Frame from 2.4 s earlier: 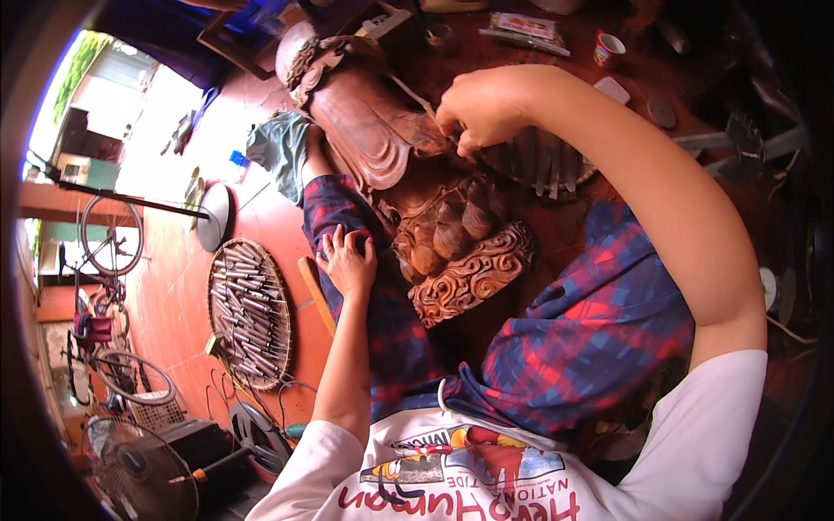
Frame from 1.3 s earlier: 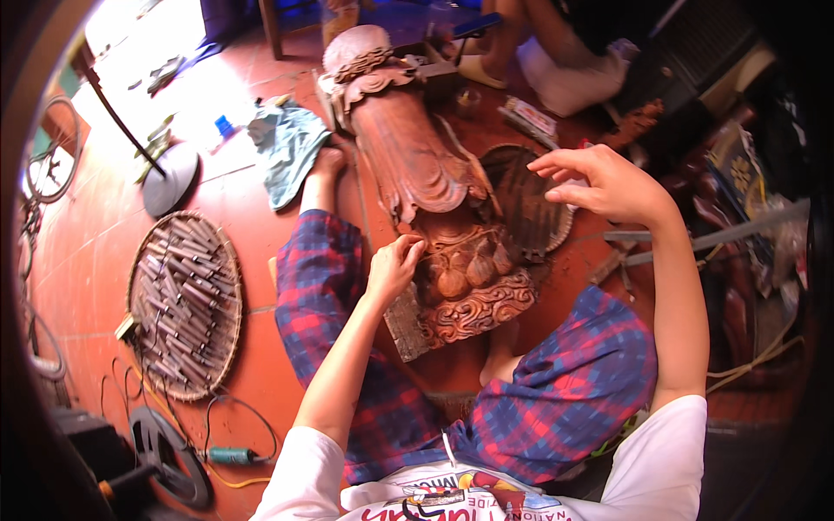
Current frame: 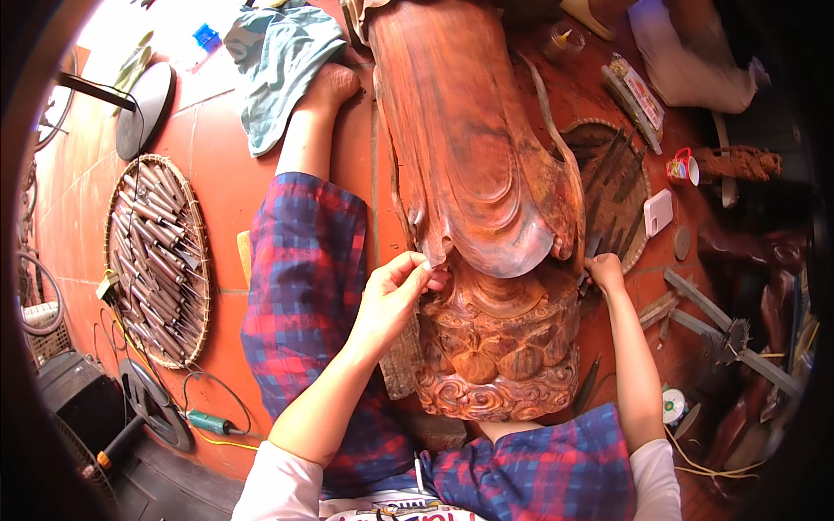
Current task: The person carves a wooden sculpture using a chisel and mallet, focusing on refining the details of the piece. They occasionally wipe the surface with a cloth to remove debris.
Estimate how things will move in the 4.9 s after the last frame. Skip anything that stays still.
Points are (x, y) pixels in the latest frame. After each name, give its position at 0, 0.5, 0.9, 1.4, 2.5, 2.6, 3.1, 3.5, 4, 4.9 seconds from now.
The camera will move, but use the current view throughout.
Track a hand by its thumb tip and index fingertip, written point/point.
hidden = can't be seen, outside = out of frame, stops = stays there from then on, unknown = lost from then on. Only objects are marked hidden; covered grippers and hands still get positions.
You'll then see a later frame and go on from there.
flat metal scraper blade: hidden (644, 267) (574, 310) (572, 289) (547, 255) (547, 252) (545, 256) (546, 257) (545, 259) (537, 255)
left hand: (428, 263)/(439, 268) (431, 264)/(439, 271) (437, 260)/(443, 264) (440, 258)/(445, 264) (434, 243)/(438, 255) (434, 242)/(438, 255) (432, 246)/(435, 255) (433, 244)/(437, 252) (435, 245)/(439, 249) (429, 241)/(434, 249)
right hand: (576, 256)/(588, 271) (652, 252)/(635, 266) (535, 302)/(546, 303) (530, 279)/(537, 288) (509, 261)/(517, 269) (508, 259)/(516, 265) (508, 261)/(520, 273) (505, 262)/(519, 277) (506, 263)/(519, 272) (500, 261)/(513, 269)

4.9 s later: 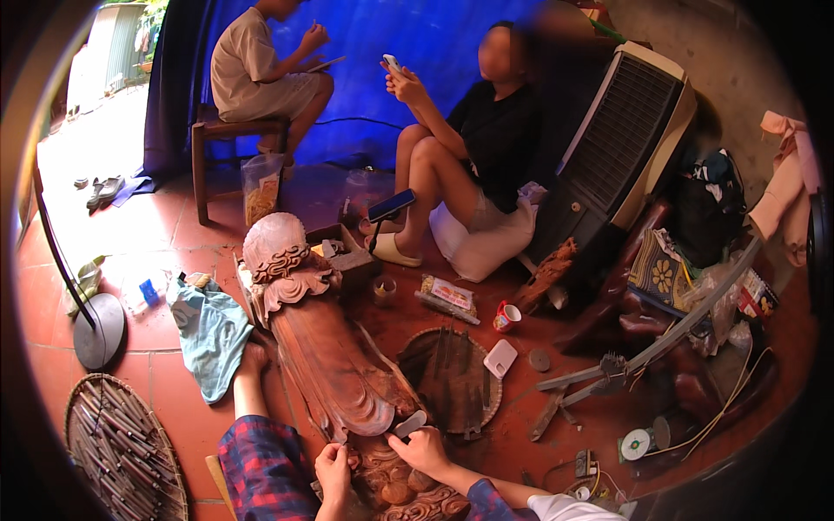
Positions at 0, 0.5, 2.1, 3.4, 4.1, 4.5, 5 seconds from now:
flat metal scraper blade: (408, 425) (410, 426) (387, 403) (384, 395) (431, 412) (436, 432) (434, 435)
light blue cloth: (208, 333) (208, 333) (208, 333) (246, 456) (259, 478) stops
left hand: (342, 445)/(348, 449) (343, 446)/(348, 451) outside (256, 499)/(251, 494) outside outside/(379, 501) (413, 512)/(424, 468)
right hand: (386, 436)/(399, 440) (389, 436)/(400, 437) (371, 418)/(383, 420) (368, 412)/(379, 412) (392, 428)/(396, 429) (407, 438)/(415, 441) (410, 437)/(416, 441)

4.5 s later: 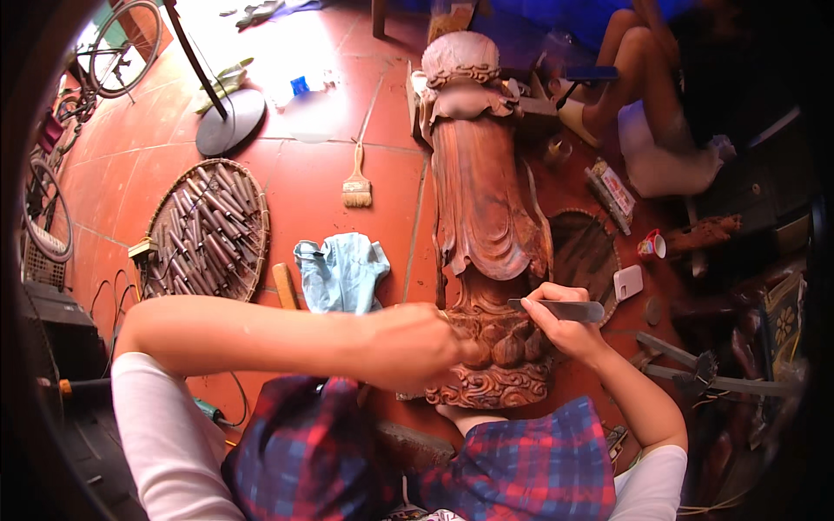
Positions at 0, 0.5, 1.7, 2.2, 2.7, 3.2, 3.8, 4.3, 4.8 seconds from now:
flat metal scraper blade: (560, 310) (553, 314) (529, 322) (527, 314) (536, 314) (530, 312) (548, 309) (550, 299) (544, 299)
left hand: (448, 381)/(463, 353) (485, 383)/(526, 341) (479, 354)/(498, 305) (483, 347)/(503, 302) (484, 349)/(504, 305) (482, 351)/(503, 302) (451, 351)/(474, 339) (397, 336)/(417, 318) (399, 335)/(418, 317)
right hand: (531, 300)/(535, 309) (530, 303)/(532, 310) (512, 321)/(523, 312) (509, 307)/(517, 303) (514, 307)/(519, 307) (511, 306)/(516, 307) (527, 301)/(532, 304) stops

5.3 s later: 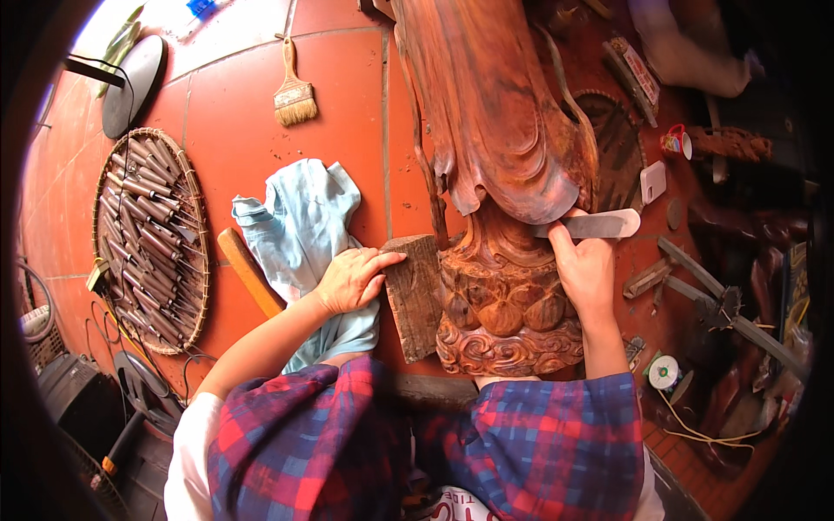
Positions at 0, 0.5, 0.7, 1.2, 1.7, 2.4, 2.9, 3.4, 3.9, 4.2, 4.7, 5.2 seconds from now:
flat metal scraper blade: (588, 225) (589, 232) (581, 232) (581, 238) (607, 239) (589, 228) (581, 231) (591, 227) stops

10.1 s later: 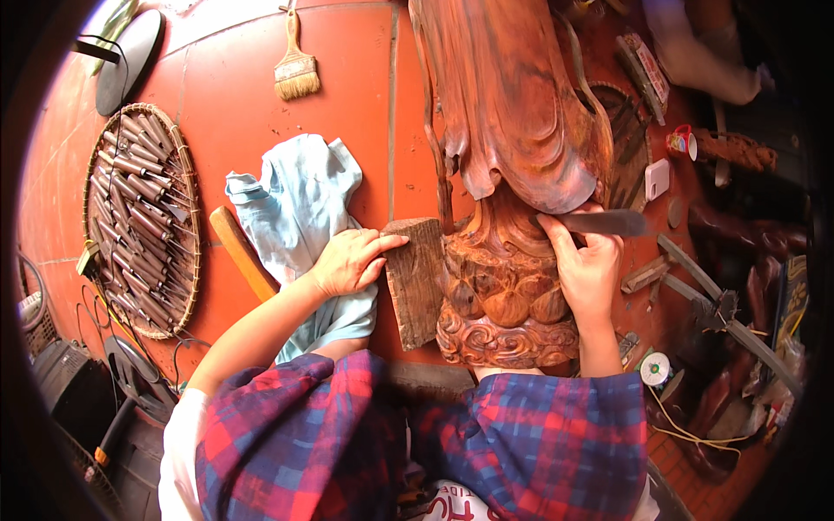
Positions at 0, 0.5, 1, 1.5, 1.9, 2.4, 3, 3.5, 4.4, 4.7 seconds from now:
flat metal scraper blade: (594, 223) (607, 219) (618, 263) (595, 247) (580, 242) (597, 240) (592, 239) (594, 247) (558, 266) (565, 268)
left hand: (381, 264)/(401, 238) (379, 267)/(398, 241) (379, 265)/(401, 239) (379, 265)/(400, 238) (379, 265)/(400, 239) (378, 266)/(398, 239) (381, 265)/(402, 239) (379, 265)/(400, 239) (500, 298)/(529, 231) (504, 302)/(527, 233)
right hand: (551, 213)/(554, 214) (558, 216)/(559, 216) (573, 231)/(579, 229) (551, 223)/(557, 229) (544, 225)/(544, 225) (560, 221)/(563, 232) (549, 222)/(552, 227) (553, 219)/(556, 230) (537, 256)/(553, 246) (542, 253)/(556, 251)

